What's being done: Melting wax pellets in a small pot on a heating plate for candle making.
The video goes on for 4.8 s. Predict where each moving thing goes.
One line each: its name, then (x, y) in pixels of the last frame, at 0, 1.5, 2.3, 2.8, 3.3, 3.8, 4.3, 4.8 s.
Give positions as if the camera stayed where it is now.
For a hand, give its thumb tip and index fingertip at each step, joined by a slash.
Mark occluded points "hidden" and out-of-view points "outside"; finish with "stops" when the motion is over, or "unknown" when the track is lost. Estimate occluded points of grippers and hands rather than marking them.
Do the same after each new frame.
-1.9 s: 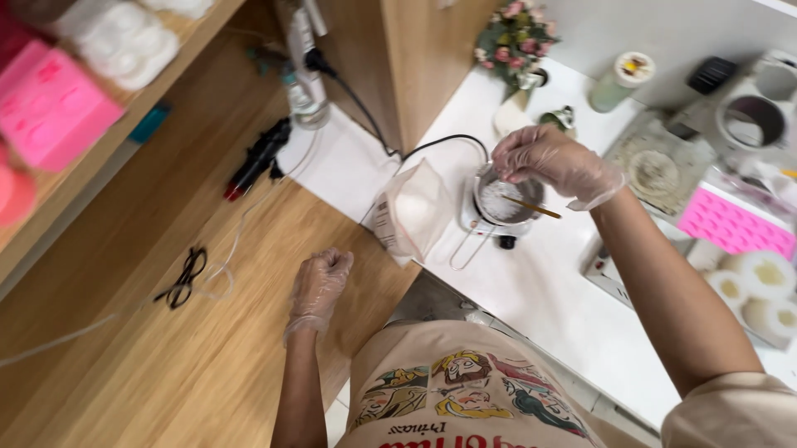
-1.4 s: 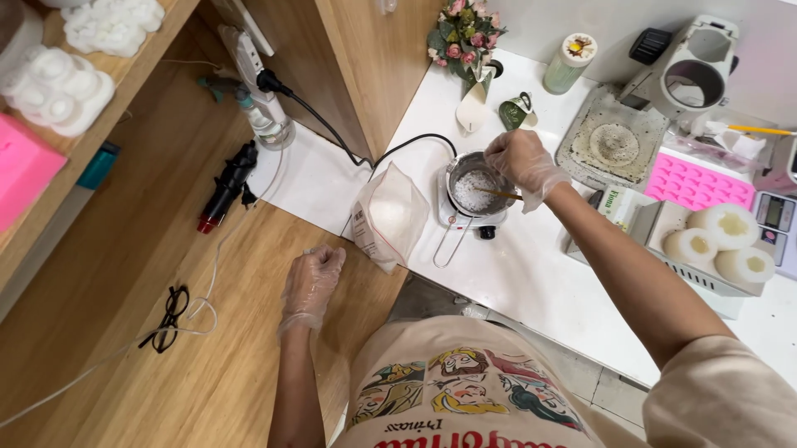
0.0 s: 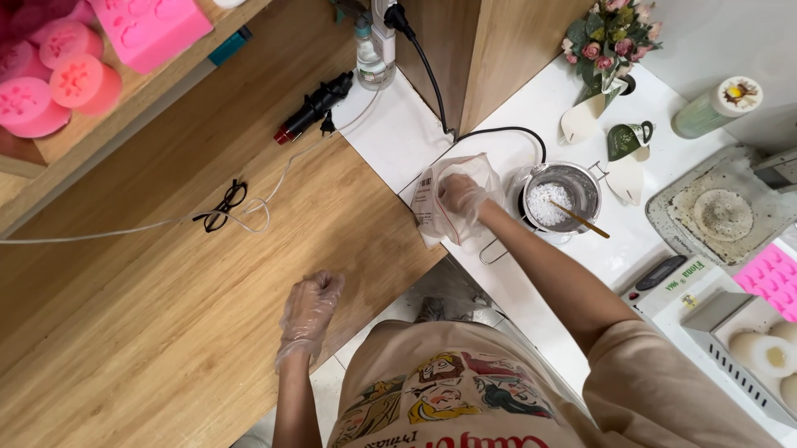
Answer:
plastic bag of wax pellets: (448, 203) (448, 203) (446, 202) (409, 177) (412, 171) (412, 171) (412, 171) (418, 169)
left hand: (341, 275)/(332, 291) (456, 281)/(457, 279) (482, 247)/(477, 219) (440, 226)/(447, 192) (435, 239)/(439, 223) (431, 240)/(436, 230) (423, 235)/(428, 233) (393, 204)/(397, 194)
right hand: (447, 196)/(443, 196) (595, 180)/(590, 167) (528, 264)/(536, 255) (515, 250)/(518, 253) (517, 263)/(519, 263) (523, 273)/(529, 267) (596, 205)/(599, 193) (683, 234)/(686, 228)

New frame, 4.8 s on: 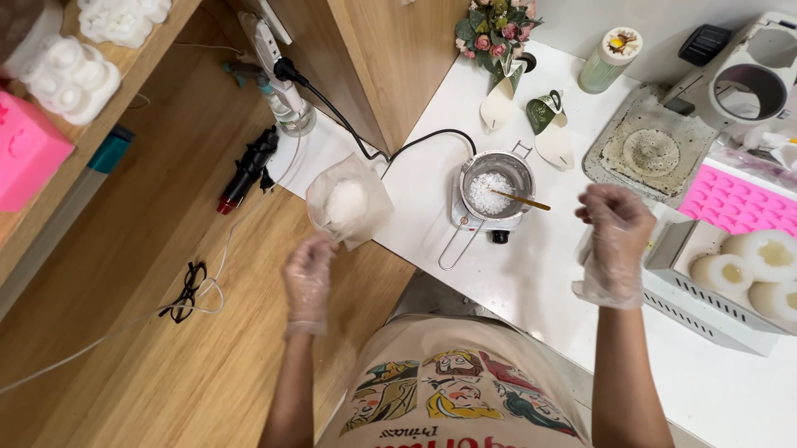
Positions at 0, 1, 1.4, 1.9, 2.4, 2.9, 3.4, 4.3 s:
thin gold stirring spoon: (521, 199) (522, 202) (514, 178) (519, 167) stops
left hand: (328, 246)/(329, 235) (473, 255)/(455, 237) (475, 252)/(457, 234) (477, 247)/(461, 231) (476, 246)/(467, 232) stops
right hand: (588, 196)/(589, 190) (550, 195)/(560, 207) (541, 164)/(544, 190) (561, 192)/(554, 182) (544, 204)/(539, 209) (550, 205)/(549, 206) (528, 204)/(535, 210) (528, 203)/(537, 210)

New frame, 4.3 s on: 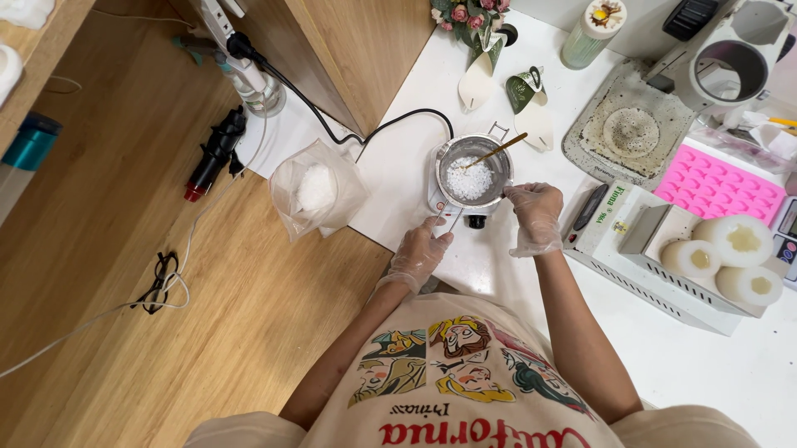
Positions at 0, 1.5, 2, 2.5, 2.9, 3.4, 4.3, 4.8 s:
left hand: (449, 237)/(442, 223) (449, 242)/(434, 223) (451, 216)/(430, 198) (519, 191)/(501, 188) (494, 185)/(485, 187) (496, 180)/(481, 183) (495, 186)/(492, 184) (496, 208)/(487, 205)
right hand: (504, 189)/(513, 196) (501, 186)/(509, 190) (533, 186)/(533, 186) (521, 197)/(518, 193) (508, 190)/(506, 192) (507, 190)/(504, 193) (507, 190)/(505, 194) (506, 200)/(504, 201)

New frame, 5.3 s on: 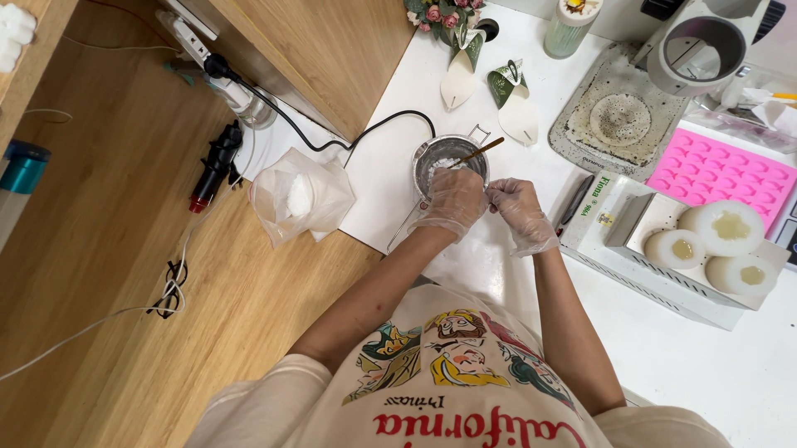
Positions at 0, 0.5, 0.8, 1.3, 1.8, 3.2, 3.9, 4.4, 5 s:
left hand: (480, 196)/(469, 197) (484, 197)/(468, 197) (483, 196)/(468, 198) (486, 202)/(474, 202) (488, 200)/(477, 204) (487, 202)/(477, 202) (489, 197)/(476, 198) (476, 184)/(470, 188) (461, 174)/(465, 180)

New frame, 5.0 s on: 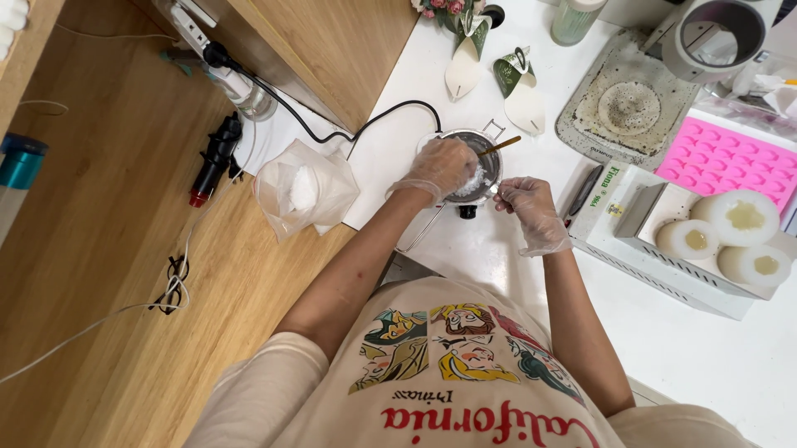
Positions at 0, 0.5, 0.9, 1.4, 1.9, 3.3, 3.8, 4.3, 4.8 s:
left hand: (466, 166)/(469, 172) (488, 177)/(483, 181) (482, 176)/(478, 178) (480, 172)/(475, 173) (462, 167)/(461, 163) (488, 178)/(490, 176) (489, 175)/(489, 172) (486, 178)/(486, 180) (484, 179)/(488, 180)

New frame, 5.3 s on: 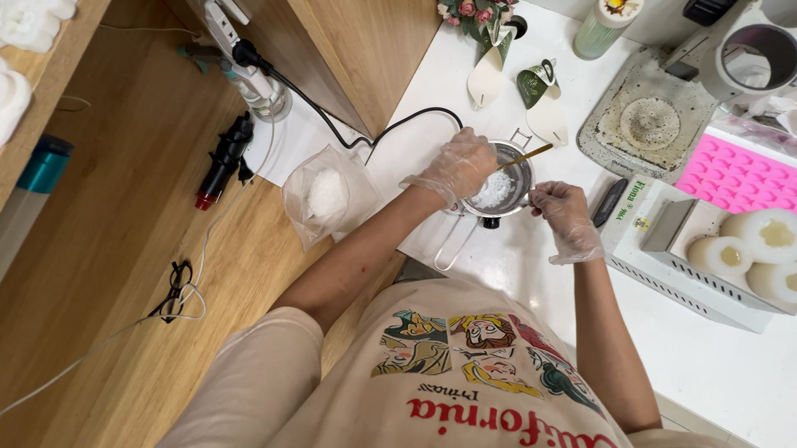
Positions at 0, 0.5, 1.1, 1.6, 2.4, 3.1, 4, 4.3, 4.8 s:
thin gold stirring spoon: (523, 157) (523, 157) (523, 157) (523, 157) (523, 157) (523, 157) (502, 145) (511, 135) (490, 172)
left hand: (474, 169)/(478, 164) (483, 175)/(481, 177) (481, 175)/(485, 174) (483, 174)/(484, 173) (484, 176)/(488, 176) (480, 173)/(477, 173) (472, 204)/(463, 209) (493, 227)/(495, 235) (446, 219)/(433, 211)
right hand: (531, 192)/(531, 196) (541, 174)/(539, 175) (542, 182)/(539, 182) (542, 183)/(539, 184) (537, 184)/(540, 186) (534, 175)/(539, 177) (527, 127)/(529, 124) (538, 124)/(535, 127) (507, 189)/(501, 184)

